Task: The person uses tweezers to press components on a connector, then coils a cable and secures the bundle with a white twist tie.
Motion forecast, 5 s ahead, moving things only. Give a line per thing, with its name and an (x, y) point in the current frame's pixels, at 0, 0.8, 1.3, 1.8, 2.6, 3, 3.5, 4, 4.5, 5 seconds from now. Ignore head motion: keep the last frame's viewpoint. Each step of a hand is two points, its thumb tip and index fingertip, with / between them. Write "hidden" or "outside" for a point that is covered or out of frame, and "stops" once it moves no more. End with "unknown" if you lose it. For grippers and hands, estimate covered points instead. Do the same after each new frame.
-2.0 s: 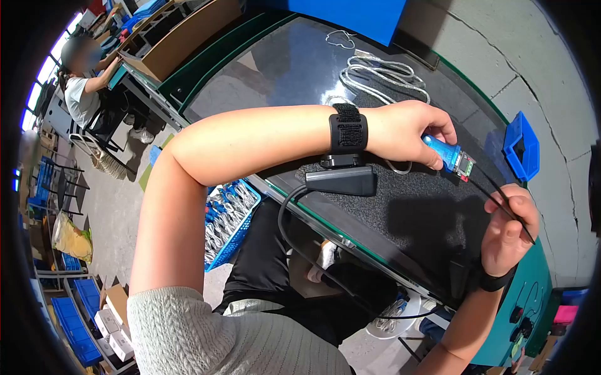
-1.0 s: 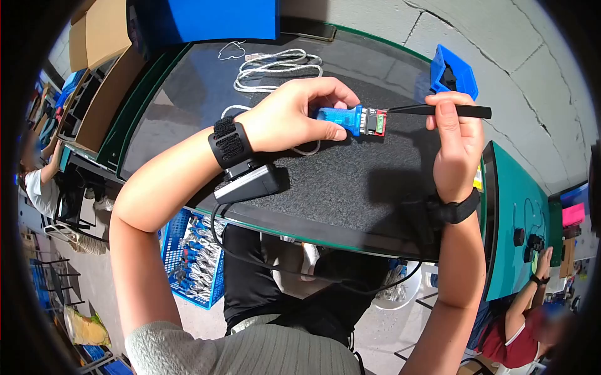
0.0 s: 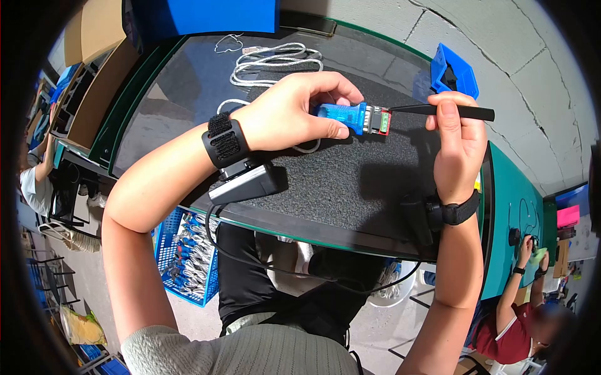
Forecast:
blue serial connector with grey cable: (354, 117) (354, 118) (354, 120) (355, 119) (356, 114) (356, 113) (354, 112) (354, 113) (353, 113) (349, 99)
black tweezers: (441, 111) (439, 113) (442, 117) (443, 117) (446, 115) (446, 115) (444, 114) (442, 115) (441, 114) (452, 119)
left hand: (345, 135)/(360, 103) (345, 137)/(358, 104) (346, 140)/(359, 106) (346, 140)/(359, 106) (347, 136)/(360, 99) (347, 135)/(358, 100) (348, 136)/(357, 99) (346, 136)/(355, 100) (344, 136)/(355, 101) (342, 119)/(350, 87)
right hand: (445, 98)/(431, 101) (439, 101)/(426, 103) (440, 108)/(429, 107) (442, 109)/(431, 108) (442, 104)/(431, 104) (438, 104)/(431, 103) (438, 103)/(430, 102) (435, 106)/(429, 102) (431, 106)/(427, 102) (461, 111)/(450, 106)

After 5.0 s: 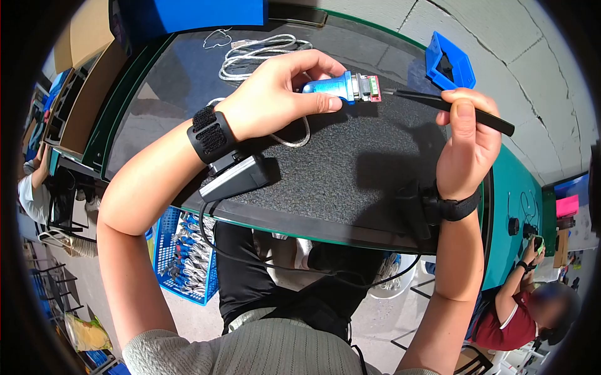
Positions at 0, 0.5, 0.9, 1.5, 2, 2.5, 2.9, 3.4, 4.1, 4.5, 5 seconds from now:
black tweezers: (451, 106) (439, 106) (439, 106) (435, 104) (437, 104) (436, 103) (433, 103) (443, 104) (436, 104) stops
right hand: (460, 98)/(448, 93) (436, 93)/(425, 93) (433, 94)/(423, 95) (429, 95)/(418, 94) (428, 94)/(421, 92) (429, 93)/(420, 93) (426, 93)/(417, 91) (442, 91)/(430, 95) (432, 93)/(420, 92) stops

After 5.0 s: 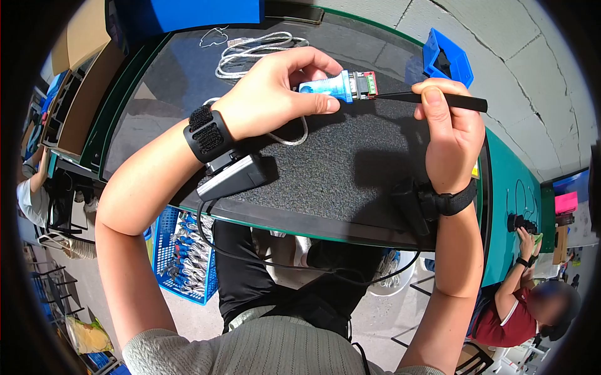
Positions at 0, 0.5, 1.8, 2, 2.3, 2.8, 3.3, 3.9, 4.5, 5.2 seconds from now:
blue serial connector with grey cable: (338, 87) (337, 92) (340, 99) (341, 99) (341, 98) (337, 89) stops
black tweezers: (432, 99) (440, 90) (438, 92) (437, 92) (433, 95) (440, 101) (432, 99) (426, 98) (433, 98) (434, 98)
left hand: (331, 107)/(339, 74) (331, 110)/(340, 79) (330, 120)/(345, 84) (330, 120)/(345, 85) (329, 118)/(343, 84) (328, 108)/(337, 77) (328, 108)/(337, 76) (328, 109)/(335, 78) (331, 101)/(335, 78) (331, 106)/(338, 78)
right hand: (426, 87)/(417, 87) (458, 81)/(439, 79) (446, 81)/(430, 81) (443, 80)/(428, 80) (430, 84)/(420, 85) (444, 89)/(433, 89) (426, 89)/(418, 91) (417, 89)/(411, 92) (430, 86)/(420, 90) (430, 87)/(418, 89)

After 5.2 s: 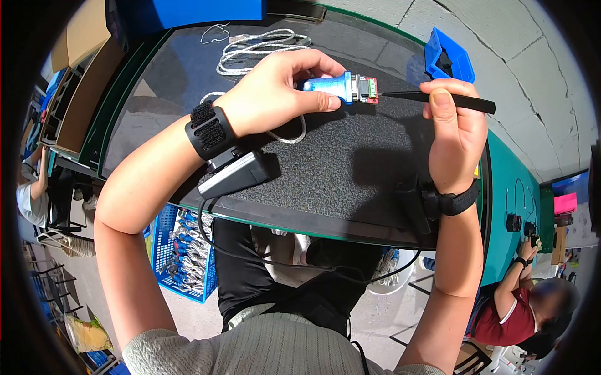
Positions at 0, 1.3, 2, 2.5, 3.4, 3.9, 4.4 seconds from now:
blue serial connector with grey cable: (340, 88) (342, 93) (346, 86) (350, 72) (350, 71) (350, 76) (352, 76)
black tweezers: (439, 97) (439, 97) (459, 82) (461, 93) stops
left hand: (334, 104)/(342, 76) (333, 113)/(345, 79) (340, 107)/(354, 71) (345, 96)/(356, 57) stops
right hand: (435, 87)/(422, 88) (438, 87)/(426, 87) (469, 81)/(454, 71) (467, 89)/(460, 78) (466, 89)/(460, 79) (460, 90)/(453, 80) (468, 91)/(461, 81)

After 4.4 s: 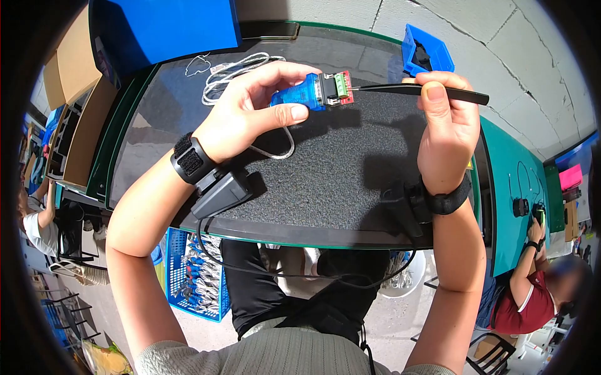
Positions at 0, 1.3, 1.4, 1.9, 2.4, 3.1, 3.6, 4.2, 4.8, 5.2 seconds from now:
blue serial connector with grey cable: (312, 93) (312, 95) (313, 96) (313, 97) (313, 101) (314, 104) (316, 103) (314, 104) (314, 111) (317, 117)
black tweezers: (421, 90) (423, 89) (423, 89) (421, 91) (421, 89) (421, 93) (426, 89) (423, 88) (409, 102) (399, 114)
left hand: (308, 116)/(316, 74) (307, 119)/(318, 77) (309, 120)/(319, 79) (307, 120)/(318, 79) (306, 124)/(318, 90) (308, 124)/(320, 91) (308, 124)/(320, 89) (309, 124)/(321, 90) (307, 133)/(322, 92) (308, 138)/(324, 100)
right hand: (426, 83)/(418, 75) (429, 82)/(423, 74) (429, 81)/(422, 73) (423, 86)/(418, 77) (426, 80)/(420, 72) (417, 87)/(410, 79) (431, 80)/(425, 71) (427, 82)/(423, 74) (376, 100)/(371, 88) (367, 113)/(360, 102)

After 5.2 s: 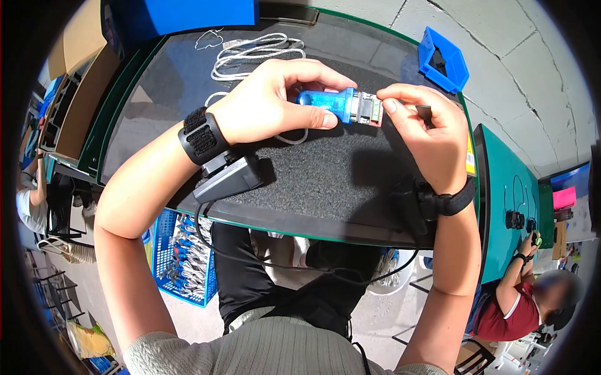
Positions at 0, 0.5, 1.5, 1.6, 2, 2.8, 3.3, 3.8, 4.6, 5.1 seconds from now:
right hand: (392, 108)/(387, 95) (392, 117)/(387, 103) (391, 109)/(385, 98) (392, 110)/(386, 99) (388, 116)/(383, 104) (389, 112)/(384, 102) (387, 110)/(383, 104) (388, 106)/(386, 93) (382, 112)/(383, 97) (379, 111)/(381, 100)

